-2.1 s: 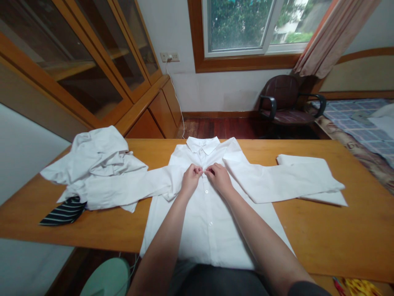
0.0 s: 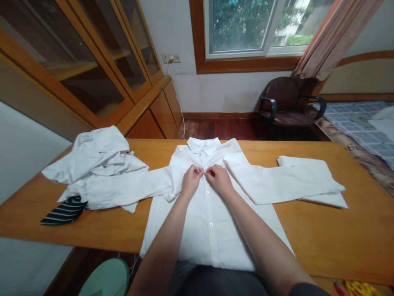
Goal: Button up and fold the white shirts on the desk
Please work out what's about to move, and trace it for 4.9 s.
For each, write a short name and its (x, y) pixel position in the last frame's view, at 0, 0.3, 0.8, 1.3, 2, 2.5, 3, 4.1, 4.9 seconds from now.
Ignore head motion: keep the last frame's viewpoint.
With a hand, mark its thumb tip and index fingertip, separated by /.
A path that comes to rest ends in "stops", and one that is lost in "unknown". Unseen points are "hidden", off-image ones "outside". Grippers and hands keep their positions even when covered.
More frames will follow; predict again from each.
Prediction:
left hand: (202, 173)/(199, 174) (202, 173)/(199, 174) (202, 172)/(200, 172) (202, 172)/(200, 171) (202, 172)/(200, 171) (202, 171)/(200, 171) (202, 172)/(200, 172) (200, 170)/(200, 171) (207, 176)/(206, 170)
right hand: (206, 174)/(207, 174) (206, 174)/(207, 174) (208, 173)/(208, 174) (209, 173)/(207, 173) (208, 173)/(207, 173) (208, 172)/(207, 173) (208, 173)/(205, 173) (211, 171)/(210, 170) (225, 171)/(222, 164)

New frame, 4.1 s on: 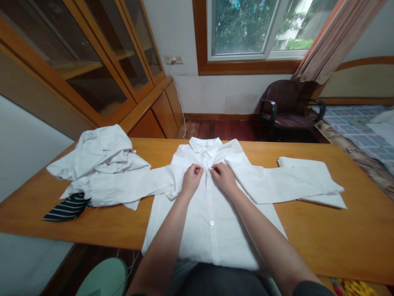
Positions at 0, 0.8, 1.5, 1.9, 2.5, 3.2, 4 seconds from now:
left hand: (202, 169)/(201, 170) (208, 175)/(208, 169) (203, 184)/(206, 174) (204, 182)/(207, 172) (204, 184)/(206, 184) (205, 184)/(205, 183) (207, 183)/(206, 185)
right hand: (212, 170)/(211, 170) (226, 171)/(223, 164) (227, 167)/(224, 160) (218, 176)/(216, 175) (210, 184)/(210, 182) stops

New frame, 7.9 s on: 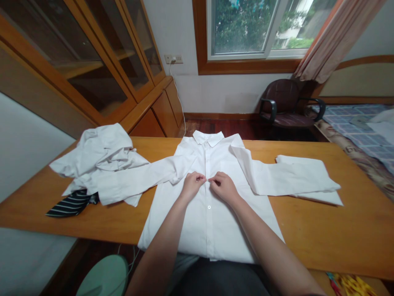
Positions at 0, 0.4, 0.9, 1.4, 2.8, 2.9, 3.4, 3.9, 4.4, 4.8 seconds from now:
left hand: (205, 179)/(206, 181) (204, 179)/(206, 181) (204, 179)/(206, 180) (204, 179)/(206, 180) (200, 191)/(204, 180) (201, 188)/(204, 177) (201, 176)/(203, 172) (206, 185)/(206, 187) stops
right hand: (213, 182)/(208, 182) (215, 186)/(208, 182) (215, 188)/(208, 181) (214, 188)/(206, 181) (213, 191)/(216, 196) (213, 185)/(214, 190) (218, 188)/(215, 186) (210, 187)/(210, 185) stops

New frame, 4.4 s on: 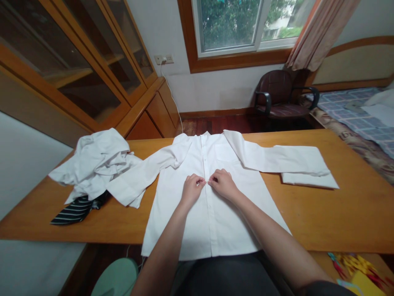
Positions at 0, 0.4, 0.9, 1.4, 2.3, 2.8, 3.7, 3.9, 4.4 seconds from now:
left hand: (204, 182)/(205, 183) (204, 182)/(205, 183) (204, 182)/(205, 184) (205, 182)/(205, 182) (203, 182)/(206, 181) (207, 212)/(210, 210) (210, 209)/(209, 209) (210, 210)/(210, 210) (210, 204)/(209, 209)
right hand: (209, 182)/(210, 183) (208, 181)/(209, 183) (210, 181)/(210, 183) (210, 180)/(210, 183) (215, 190)/(211, 189) (219, 200)/(217, 200) (213, 208)/(212, 207) stops

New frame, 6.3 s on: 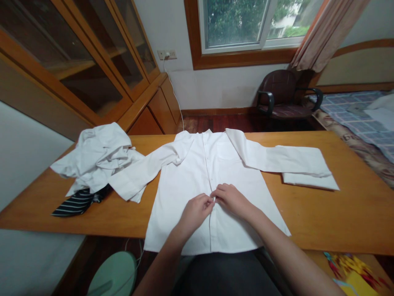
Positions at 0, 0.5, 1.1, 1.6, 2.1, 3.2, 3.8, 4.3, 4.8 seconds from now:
white long-sleeved button shirt: (210, 182) (210, 182) (215, 186) (212, 189) (212, 190) (216, 193) (211, 197) (176, 170) (168, 151)
left hand: (212, 203)/(213, 207) (204, 198)/(215, 193) (194, 198)/(195, 202) (193, 187)/(190, 188) (193, 175)/(194, 177) (163, 168)/(163, 172) (210, 184)/(215, 178) unknown
right hand: (215, 200)/(211, 197) (236, 192)/(230, 191) (263, 191)/(259, 192) (235, 167)/(235, 159) (224, 161)/(226, 166) (264, 148)/(256, 150) (215, 161)/(215, 158) (176, 166)/(170, 157) (226, 149)/(228, 143)

